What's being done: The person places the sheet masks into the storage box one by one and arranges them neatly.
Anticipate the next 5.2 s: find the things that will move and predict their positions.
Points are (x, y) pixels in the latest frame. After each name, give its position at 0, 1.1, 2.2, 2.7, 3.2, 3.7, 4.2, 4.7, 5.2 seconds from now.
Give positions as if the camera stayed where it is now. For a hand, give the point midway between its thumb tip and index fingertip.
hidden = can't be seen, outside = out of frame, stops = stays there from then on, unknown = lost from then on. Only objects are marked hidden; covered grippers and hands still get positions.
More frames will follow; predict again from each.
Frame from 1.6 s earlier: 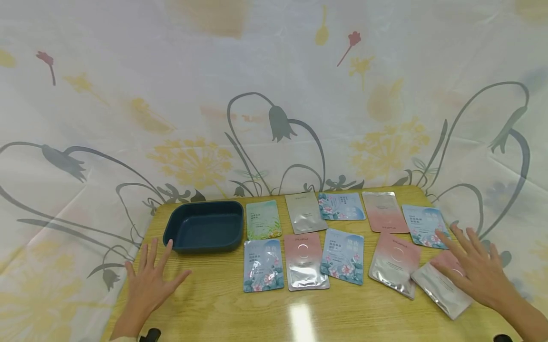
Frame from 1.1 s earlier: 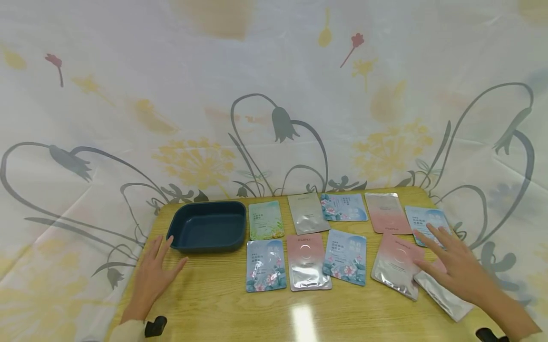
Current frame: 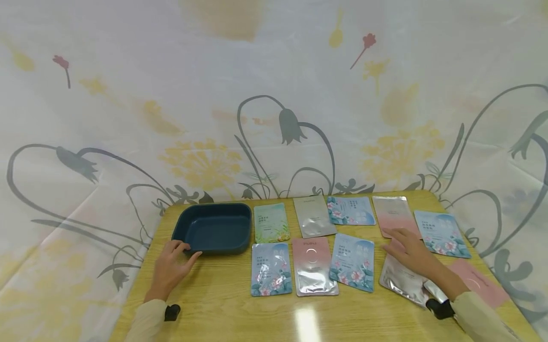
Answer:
blue floral sheet mask packet: (353, 262) (351, 261) (358, 266) (362, 267) (363, 255) (349, 239) (323, 232) (307, 228) (295, 224)
left hand: (199, 253) (208, 249) stops
right hand: (383, 237) (359, 246) (368, 247) (373, 246) (378, 238) (365, 229) (341, 223) (327, 218) (314, 214)

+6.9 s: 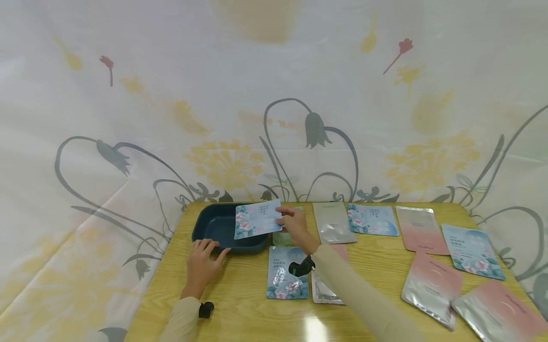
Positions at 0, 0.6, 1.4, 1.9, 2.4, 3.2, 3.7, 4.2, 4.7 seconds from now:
blue floral sheet mask packet: (259, 219) (245, 221) (239, 228) stops
right hand: (279, 213) (262, 216) (257, 225) (254, 229) (254, 225) (290, 228) (310, 234) (324, 239) (332, 243)

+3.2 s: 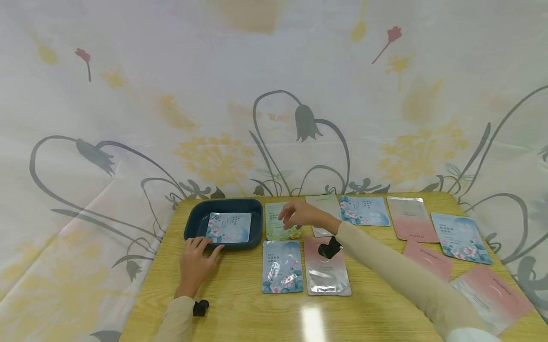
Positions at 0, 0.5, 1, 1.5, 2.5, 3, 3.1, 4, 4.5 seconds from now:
pink and silver sheet mask packet: (326, 265) (326, 265) (326, 265) (326, 265) (323, 272) (321, 277) (322, 277) (330, 271) (333, 261)
right hand: (283, 223) (303, 228) (318, 233) (326, 236) (320, 249) (323, 254) (324, 254) (338, 246) (345, 239)

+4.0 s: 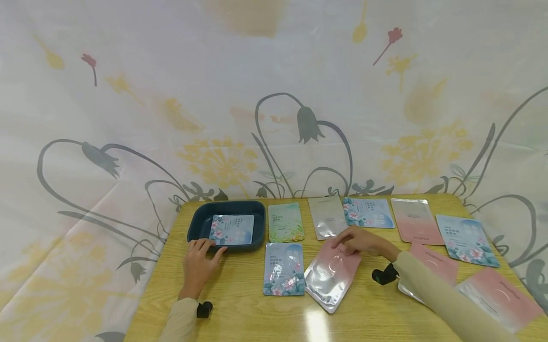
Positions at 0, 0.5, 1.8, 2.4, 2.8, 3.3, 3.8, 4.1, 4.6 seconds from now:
pink and silver sheet mask packet: (333, 274) (336, 263) (316, 231) (295, 220) (282, 215) (266, 216) (247, 219) (237, 220) (231, 224)
right hand: (341, 248) (348, 241) (334, 216) (316, 208) (303, 205) (286, 206) (269, 211) (259, 212) (248, 215)

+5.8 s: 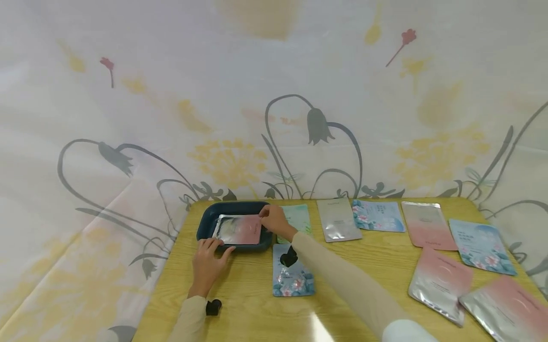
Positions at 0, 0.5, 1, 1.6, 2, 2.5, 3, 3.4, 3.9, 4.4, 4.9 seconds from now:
blue floral sheet mask packet: (293, 271) (293, 271) (293, 271) (293, 271) (293, 272) (290, 275) (289, 280) (289, 283) (296, 282) (299, 265) (302, 253)
right hand: (264, 218) (275, 220) (286, 232) (291, 245) (291, 247) (293, 254) (298, 259) (302, 261) (310, 260) (318, 249) (322, 240)

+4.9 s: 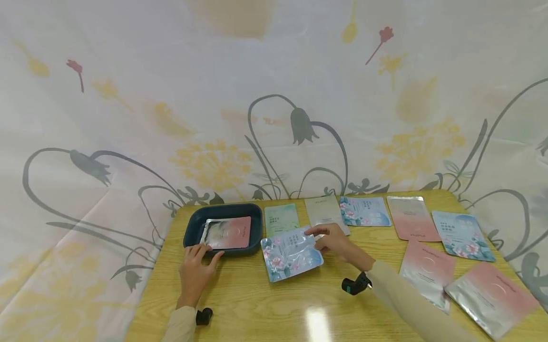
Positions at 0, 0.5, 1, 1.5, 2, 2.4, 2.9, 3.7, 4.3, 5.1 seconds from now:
blue floral sheet mask packet: (291, 254) (287, 239) (272, 222) (250, 220) (233, 225) (226, 231) stops
right hand: (311, 239) (309, 227) (294, 214) (272, 212) (256, 214) (248, 219) (246, 224) (245, 235) (269, 244) (317, 241)

